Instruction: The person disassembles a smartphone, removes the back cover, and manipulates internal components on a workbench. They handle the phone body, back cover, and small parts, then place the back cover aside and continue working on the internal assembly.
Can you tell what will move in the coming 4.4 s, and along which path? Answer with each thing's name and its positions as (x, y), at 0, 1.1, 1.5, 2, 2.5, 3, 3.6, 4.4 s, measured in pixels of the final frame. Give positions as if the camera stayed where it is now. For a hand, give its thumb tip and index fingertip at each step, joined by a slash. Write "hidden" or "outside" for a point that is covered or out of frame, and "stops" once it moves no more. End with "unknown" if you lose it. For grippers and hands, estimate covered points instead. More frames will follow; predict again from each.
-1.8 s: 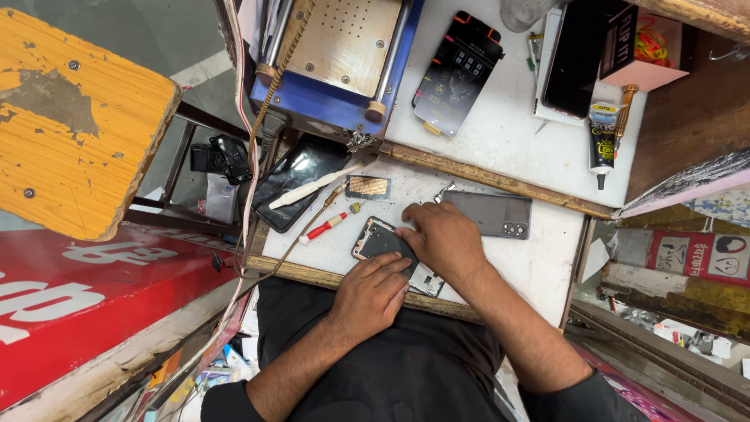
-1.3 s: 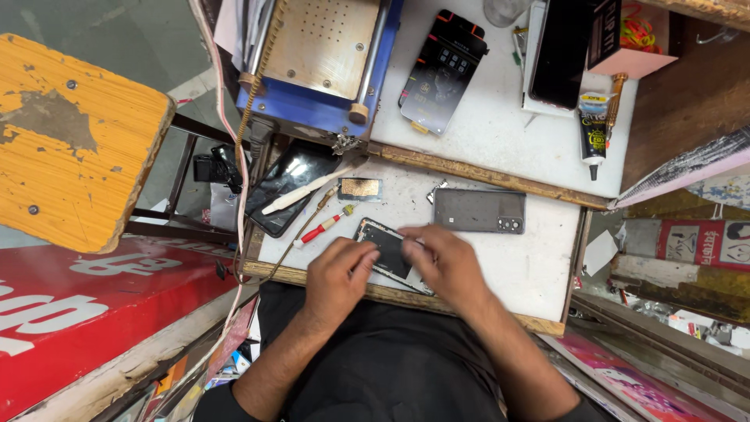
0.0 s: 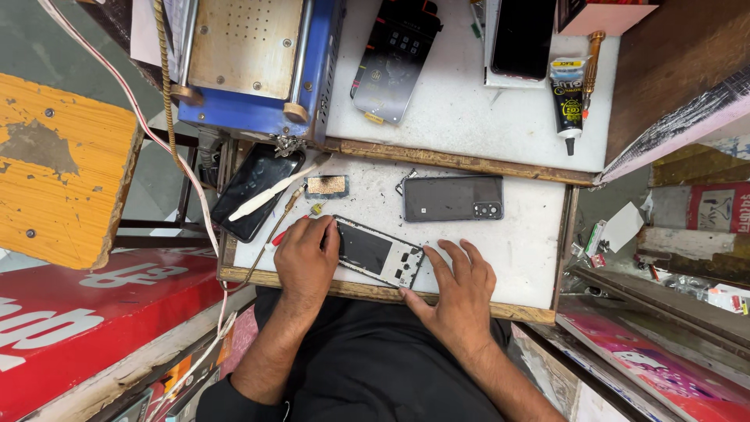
left hand: (334, 225)/(327, 218) (368, 233)/(361, 231) (387, 242)/(383, 240) (401, 253)/(398, 246) (405, 250)/(401, 246) (369, 235)/(366, 235) (367, 230)/(365, 230) (305, 247)/(304, 244)
right hand: (406, 293)/(429, 248) (406, 294)/(430, 249) (408, 295)/(431, 249) (410, 295)/(432, 247) (411, 294)/(427, 248) (405, 294)/(426, 248) (404, 294)/(426, 248) (371, 278)/(374, 234)

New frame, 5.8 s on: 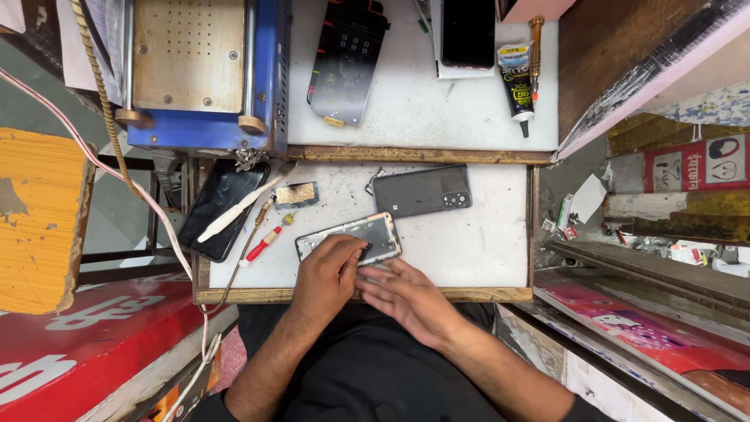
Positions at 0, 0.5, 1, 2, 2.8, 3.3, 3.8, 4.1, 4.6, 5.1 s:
dark gray phone back cover: (422, 191) (422, 191) (423, 192) (439, 185) stops
left hand: (357, 251)/(361, 242) (392, 256)/(390, 249) (370, 242)/(365, 235) (391, 260)/(390, 251) (392, 253)/(390, 247) (391, 255)/(389, 251) (391, 259)/(389, 259) stops
right hand: (384, 278)/(376, 265) (413, 264)/(412, 236) (419, 225)/(419, 182) (400, 278)/(401, 232) stops

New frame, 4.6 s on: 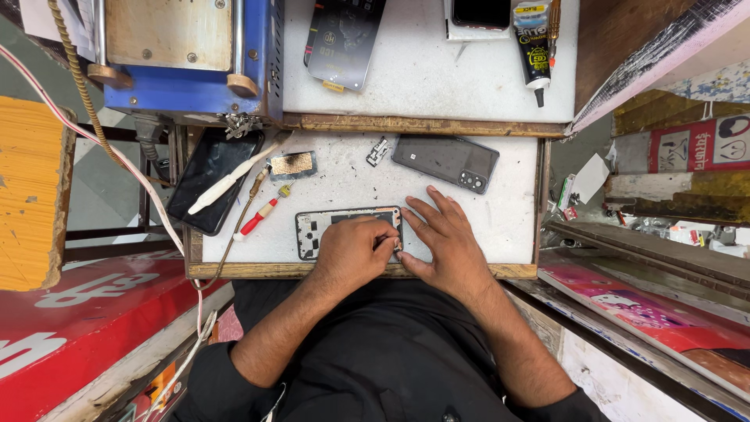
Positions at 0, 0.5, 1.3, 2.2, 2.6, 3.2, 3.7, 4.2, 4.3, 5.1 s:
left hand: (394, 239)/(391, 240) (395, 240)/(391, 240) (396, 244)/(393, 243) (396, 236)/(394, 235) (396, 237)/(394, 237) (397, 240)/(393, 240) (397, 242)/(395, 240) (348, 222)/(340, 220) stops
right hand: (401, 256)/(402, 209) (402, 256)/(403, 209) (403, 255)/(403, 208) (402, 251)/(403, 209) (403, 252)/(403, 209) (402, 251)/(403, 209) (405, 252)/(403, 212) (406, 253)/(405, 245) stops

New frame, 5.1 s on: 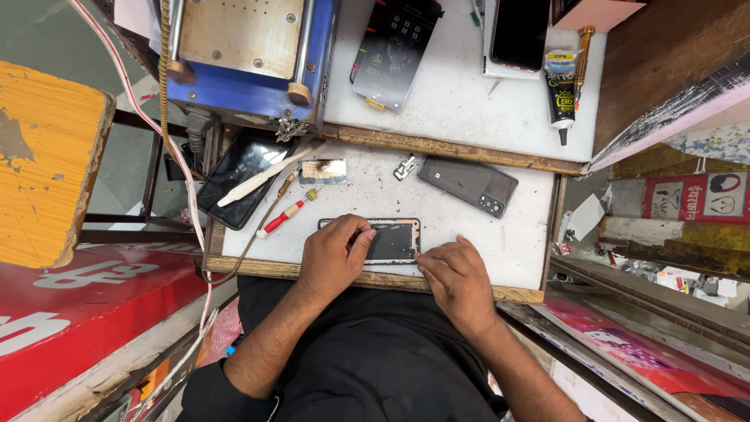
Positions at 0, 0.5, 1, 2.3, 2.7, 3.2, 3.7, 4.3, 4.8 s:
opened phone body with exposed silver and black frame: (369, 240) (367, 242) (365, 242) (403, 263) (405, 290) (381, 262) stops
left hand: (372, 233)/(365, 232) (371, 234)/(364, 230) (372, 236)/(363, 233) (399, 274)/(390, 267) (400, 301)/(391, 292) (359, 225)/(356, 217) (379, 215)/(377, 209) stops
right hand: (424, 269)/(420, 258) (427, 264)/(425, 261) (431, 296)/(445, 288) (436, 247)/(436, 196) (440, 239)/(431, 219) (388, 254)/(378, 228) stops

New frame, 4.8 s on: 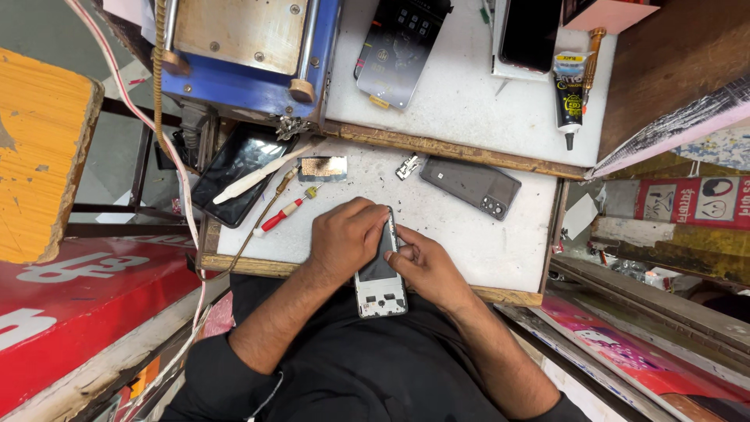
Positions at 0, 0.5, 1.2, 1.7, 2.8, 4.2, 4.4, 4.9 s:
opened phone body with exposed silver and black frame: (377, 260) (382, 262) (393, 235) (403, 234) stops
left hand: (385, 216)/(385, 210) (382, 217)/(384, 211) (309, 221)/(308, 206) (360, 210)/(357, 201) (417, 223)/(414, 218) (395, 213)/(388, 212) (371, 197)/(364, 198) (410, 220)/(405, 220)
right hand: (388, 258)/(383, 227) (391, 256)/(383, 228) (397, 224)/(391, 201) (431, 271)/(456, 228) (427, 278)/(455, 233) stops

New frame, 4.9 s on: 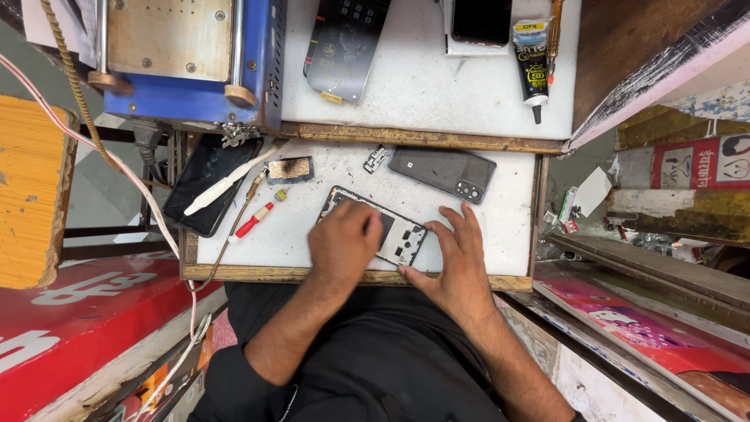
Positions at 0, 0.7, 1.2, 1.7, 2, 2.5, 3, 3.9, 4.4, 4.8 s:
opened phone body with exposed silver and black frame: (373, 227) (372, 226) (374, 226) (373, 226) (370, 228) (366, 229) (346, 226) (340, 219) (346, 216) (347, 215)
left hand: (378, 216)/(373, 216) (365, 210)/(360, 210) (338, 196)/(331, 199) (330, 195)/(324, 196) (278, 218)/(277, 207) (288, 232)/(278, 232) (280, 235)/(281, 226) (354, 205)/(353, 192) (372, 195)/(370, 182) (369, 186)/(367, 176)
right hand: (405, 271)/(429, 226) (403, 270)/(426, 224) (404, 270)/(428, 224) (405, 271)/(427, 224) (405, 266)/(423, 224) (380, 208)/(387, 205) (329, 248)/(304, 195) (385, 207)/(378, 188) stops

